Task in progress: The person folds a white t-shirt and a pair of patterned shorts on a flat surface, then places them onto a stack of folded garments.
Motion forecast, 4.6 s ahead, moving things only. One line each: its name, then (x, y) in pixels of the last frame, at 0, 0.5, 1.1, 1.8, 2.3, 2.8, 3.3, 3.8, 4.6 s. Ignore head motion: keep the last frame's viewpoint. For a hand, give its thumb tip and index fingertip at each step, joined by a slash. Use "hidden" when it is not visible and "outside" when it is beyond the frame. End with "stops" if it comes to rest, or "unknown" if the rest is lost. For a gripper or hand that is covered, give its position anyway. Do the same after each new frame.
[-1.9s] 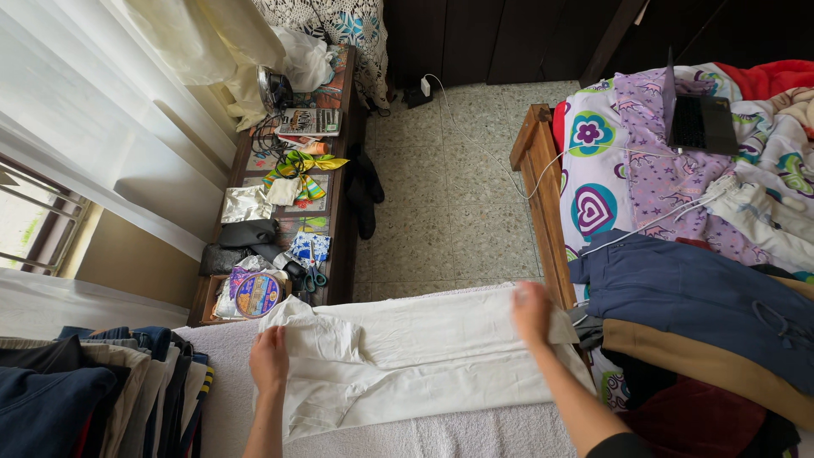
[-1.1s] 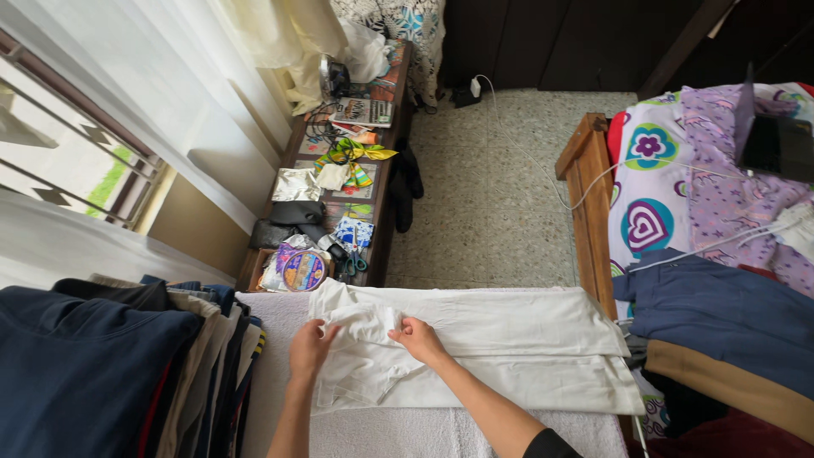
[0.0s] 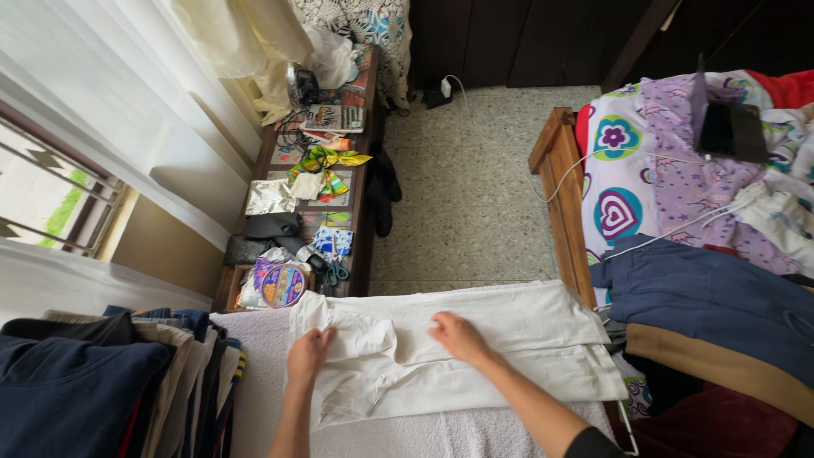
left hand: (332, 329)/(322, 348) (311, 317)/(309, 335) (301, 310)/(307, 322) (306, 311)/(311, 323) (294, 313)/(304, 325) (349, 338)/(346, 347) (371, 383)/(362, 386) (339, 387)/(332, 388) (313, 374)/(298, 364)
right hand: (429, 330)/(431, 323) (566, 297)/(560, 288) (561, 288)/(554, 290) (550, 297)/(547, 291) (553, 282)/(554, 283) (552, 326)/(556, 331) (563, 354)/(563, 354) (570, 347)/(570, 348) (583, 341)/(599, 328)

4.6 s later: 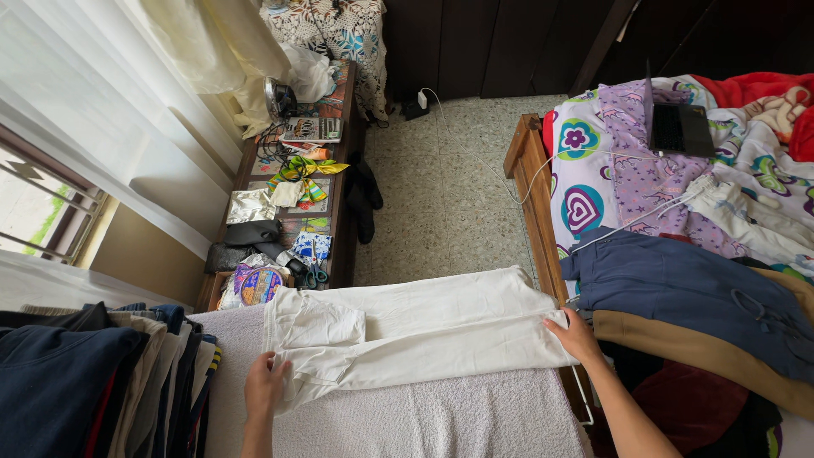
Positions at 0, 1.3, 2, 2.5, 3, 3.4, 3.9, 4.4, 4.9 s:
white t-shirt with blue print: (413, 331) (416, 328) (416, 333) (410, 332) (406, 335) (404, 335) (407, 336) (405, 337) (387, 342)
left hand: (289, 360)/(275, 353) (281, 389)/(264, 397) (350, 394)/(345, 376) (386, 393)/(395, 368) (388, 400)/(393, 373) (389, 404)/(393, 373) (389, 405)/(393, 374) (388, 406)/(394, 375) (416, 372)/(414, 353)
right hand: (544, 319)/(560, 307) (554, 300)/(563, 303) (544, 358)/(547, 361) (553, 345)/(575, 344) (548, 342)/(565, 338) (544, 308)/(546, 314) (544, 308)/(551, 308) (547, 299)/(547, 308) (474, 333)/(457, 319)

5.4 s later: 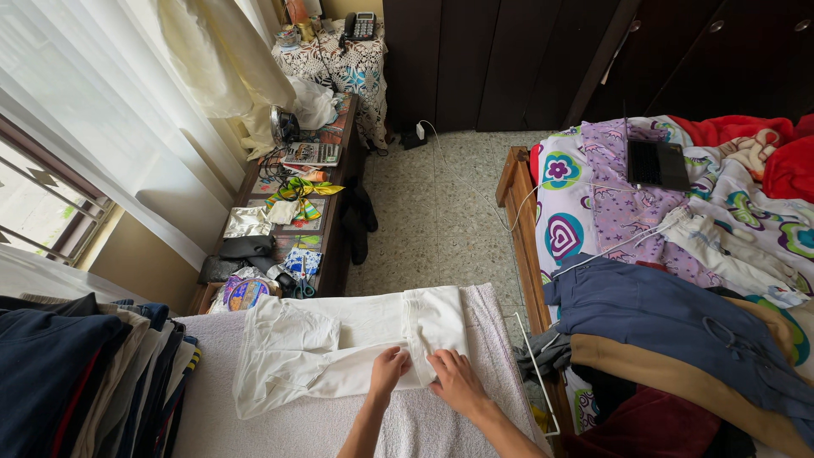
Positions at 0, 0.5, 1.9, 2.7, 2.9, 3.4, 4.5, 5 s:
white t-shirt with blue print: (350, 346) (349, 345) (326, 343) (326, 345) (326, 345) (383, 341) (423, 343) (423, 340)
left hand: (406, 355)/(404, 361) (411, 322)/(406, 336) (293, 312)/(299, 320) (267, 344)/(257, 347) (269, 346)/(260, 345) (329, 343)/(320, 343) (363, 308)/(348, 310) (376, 354)/(361, 362)
right hand: (430, 386)/(428, 355) (417, 392)/(413, 384) (373, 379)/(380, 343) (381, 346)/(390, 355) (389, 343)/(400, 353) (447, 337)/(450, 344) (488, 349)/(500, 344) (442, 371)/(443, 351)

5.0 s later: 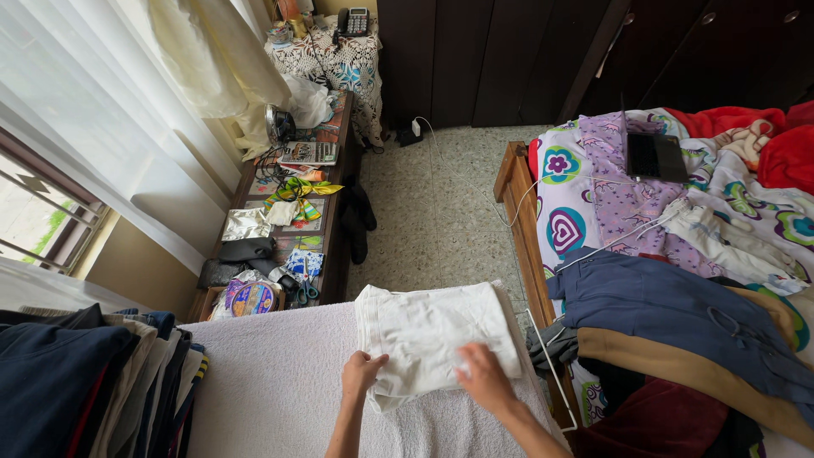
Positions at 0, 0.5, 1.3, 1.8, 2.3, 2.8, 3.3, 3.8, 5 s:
left hand: (388, 356)/(373, 365) (385, 362)/(386, 369) (366, 361)/(365, 357) (417, 354)/(423, 337) (437, 352)/(431, 327) (416, 348)/(390, 324) (427, 343)/(421, 320) (425, 328)/(408, 302) (444, 361)/(447, 336)
right hand: (456, 371)/(457, 350) (393, 385)/(397, 385) (375, 419)/(377, 398) (428, 356)/(421, 341) (438, 357)/(438, 332) (471, 350)/(492, 315) (434, 342)/(438, 318) (427, 340)/(436, 307) (464, 346)/(481, 323)

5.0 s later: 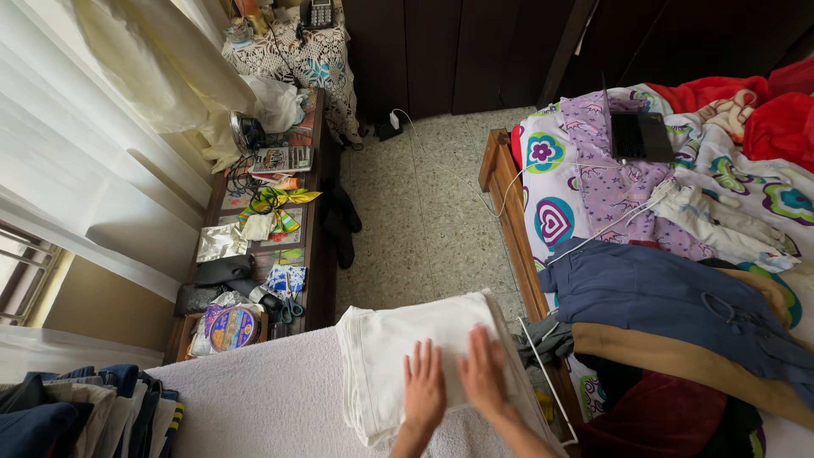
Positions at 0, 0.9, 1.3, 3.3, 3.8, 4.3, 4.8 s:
white t-shirt with blue print: (426, 363) (428, 360) (428, 354) (280, 356) (356, 365) (396, 370) (405, 361)
left hand: (436, 373)/(438, 346) (400, 399)/(382, 371) (363, 397)/(343, 393) (381, 455)/(379, 431) (413, 348)/(401, 324) (472, 364)/(475, 361) (389, 378)/(388, 370)
right hand: (456, 356)/(471, 331) (466, 386)/(485, 354) (423, 413)/(426, 375) (284, 379)/(285, 328) (384, 339)/(375, 312) (461, 341)/(469, 320) (416, 399)/(406, 385)

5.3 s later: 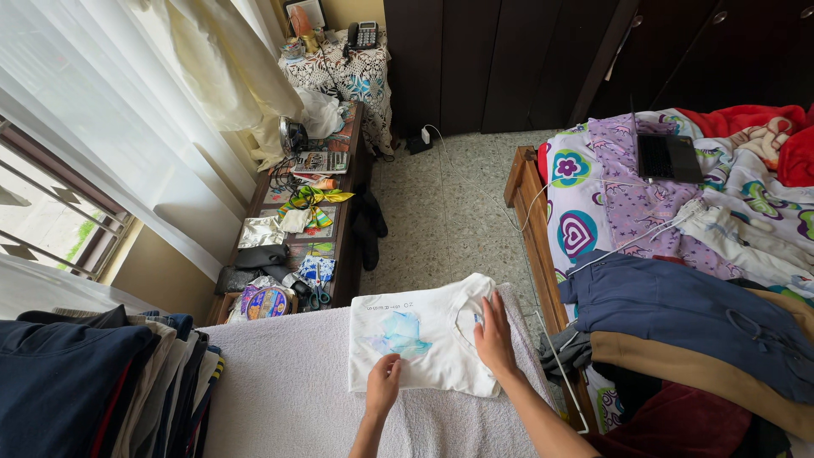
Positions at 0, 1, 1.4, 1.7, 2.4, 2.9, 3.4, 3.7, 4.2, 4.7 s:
left hand: (398, 361)/(401, 356) (366, 392)/(364, 387) (363, 390)/(362, 390) (355, 387)/(357, 381) (348, 352)/(348, 342) (355, 301)/(348, 301) (347, 302)/(346, 307) (343, 331)/(352, 351) (364, 364)/(368, 369) (361, 380)/(360, 394)
right hand: (477, 324)/(481, 296) (490, 365)/(486, 365) (505, 386)/(487, 373) (498, 377)/(491, 374) (484, 285)/(495, 274) (484, 279)/(484, 280) (485, 293)/(495, 294) (478, 316)/(489, 316) (471, 331)/(485, 335) (482, 333)/(490, 346)

